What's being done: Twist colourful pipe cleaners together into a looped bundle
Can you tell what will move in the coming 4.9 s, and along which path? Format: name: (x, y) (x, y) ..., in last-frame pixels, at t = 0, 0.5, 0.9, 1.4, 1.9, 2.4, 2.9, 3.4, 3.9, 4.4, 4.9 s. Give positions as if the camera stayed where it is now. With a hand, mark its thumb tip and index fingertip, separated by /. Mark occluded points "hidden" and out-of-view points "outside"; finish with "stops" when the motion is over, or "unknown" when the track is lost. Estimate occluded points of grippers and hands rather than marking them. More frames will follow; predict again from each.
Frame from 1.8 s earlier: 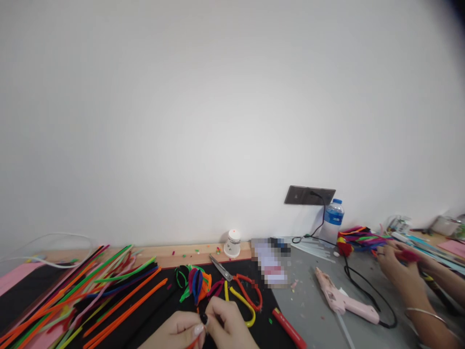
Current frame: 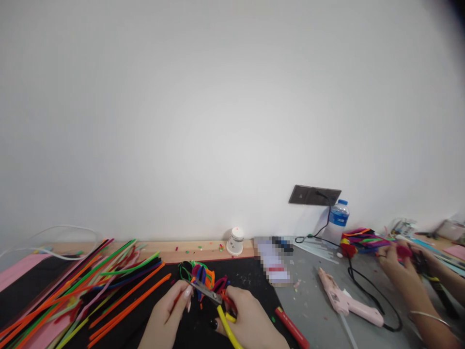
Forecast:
scissors with red and yellow handles: (218, 304) (218, 307) (218, 309) (218, 312) (217, 306) (218, 308) (236, 284) stops
orange pipe cleaner: (179, 302) (178, 306) (179, 313) (180, 321) (182, 317) (183, 314) (185, 310) (199, 305) (203, 320) (209, 315) (207, 317)
left hand: (193, 289)/(190, 307) (194, 293)/(190, 312) (197, 291)/(193, 312) (197, 293)/(191, 311) (196, 291)/(192, 312) (199, 293)/(194, 314) (197, 291)/(199, 294) (206, 299)/(200, 307) (209, 319)/(198, 339) (213, 312)/(206, 331) (210, 306)/(202, 329)
right hand: (222, 326)/(230, 315) (219, 332)/(228, 322) (230, 322)/(232, 325) (226, 329)/(233, 326) (225, 312)/(228, 316) (225, 316)/(229, 329) (239, 294)/(240, 287) (210, 307)/(209, 314) (217, 306)/(217, 318) (212, 300)/(215, 316) (214, 304)/(224, 321)

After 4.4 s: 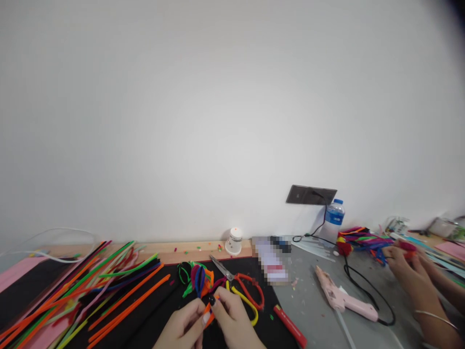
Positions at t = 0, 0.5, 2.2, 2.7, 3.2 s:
right hand: (212, 299)/(215, 315) (213, 303)/(223, 320) (212, 302)/(212, 329) (217, 297)/(221, 319) (218, 297)/(221, 312)

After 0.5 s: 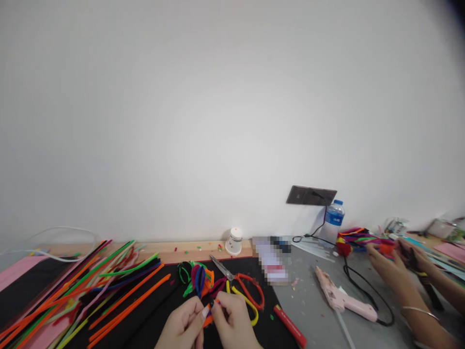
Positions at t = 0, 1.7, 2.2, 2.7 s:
orange pipe cleaner: (207, 316) (211, 317) (212, 310) (208, 306)
right hand: (214, 303)/(224, 319) (212, 301)/(212, 329) (218, 297)/(222, 319) (219, 296)/(221, 312)

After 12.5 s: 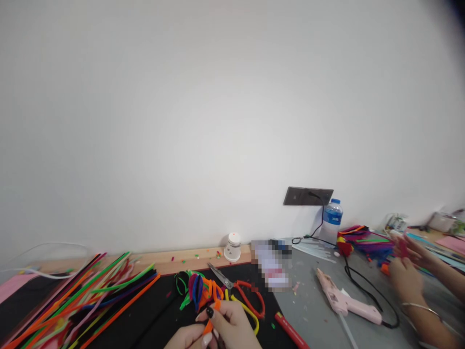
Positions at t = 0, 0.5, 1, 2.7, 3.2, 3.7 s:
orange pipe cleaner: (210, 321) (211, 306) (201, 314) (204, 332) hidden hidden
right hand: (210, 307)/(201, 319) (230, 290)/(216, 303) (199, 336)/(209, 322) (201, 338)/(206, 323) (207, 339)/(213, 344) (214, 310)/(215, 322)

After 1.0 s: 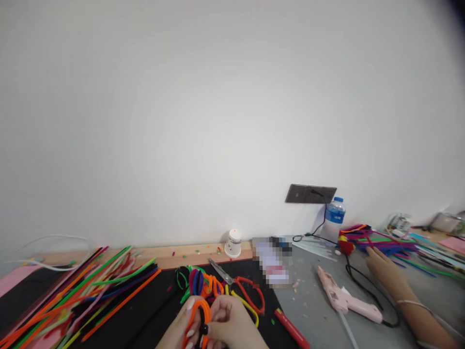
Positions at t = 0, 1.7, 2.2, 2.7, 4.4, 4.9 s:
orange pipe cleaner: (202, 308) (205, 326) hidden hidden (192, 326) (188, 327)
black pipe cleaner: (153, 316) (153, 316) (153, 316) hidden (206, 319) (205, 320)
right hand: (199, 330)/(209, 317) (201, 332)/(206, 317) (207, 333)/(213, 338) (215, 306)/(215, 317) (204, 311)/(213, 319) (215, 313)/(215, 322)

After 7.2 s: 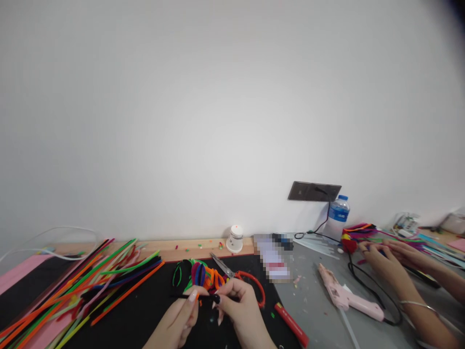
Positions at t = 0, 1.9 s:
black pipe cleaner: (205, 297) (203, 317)
right hand: (215, 296)/(219, 298) (202, 317)/(201, 319)

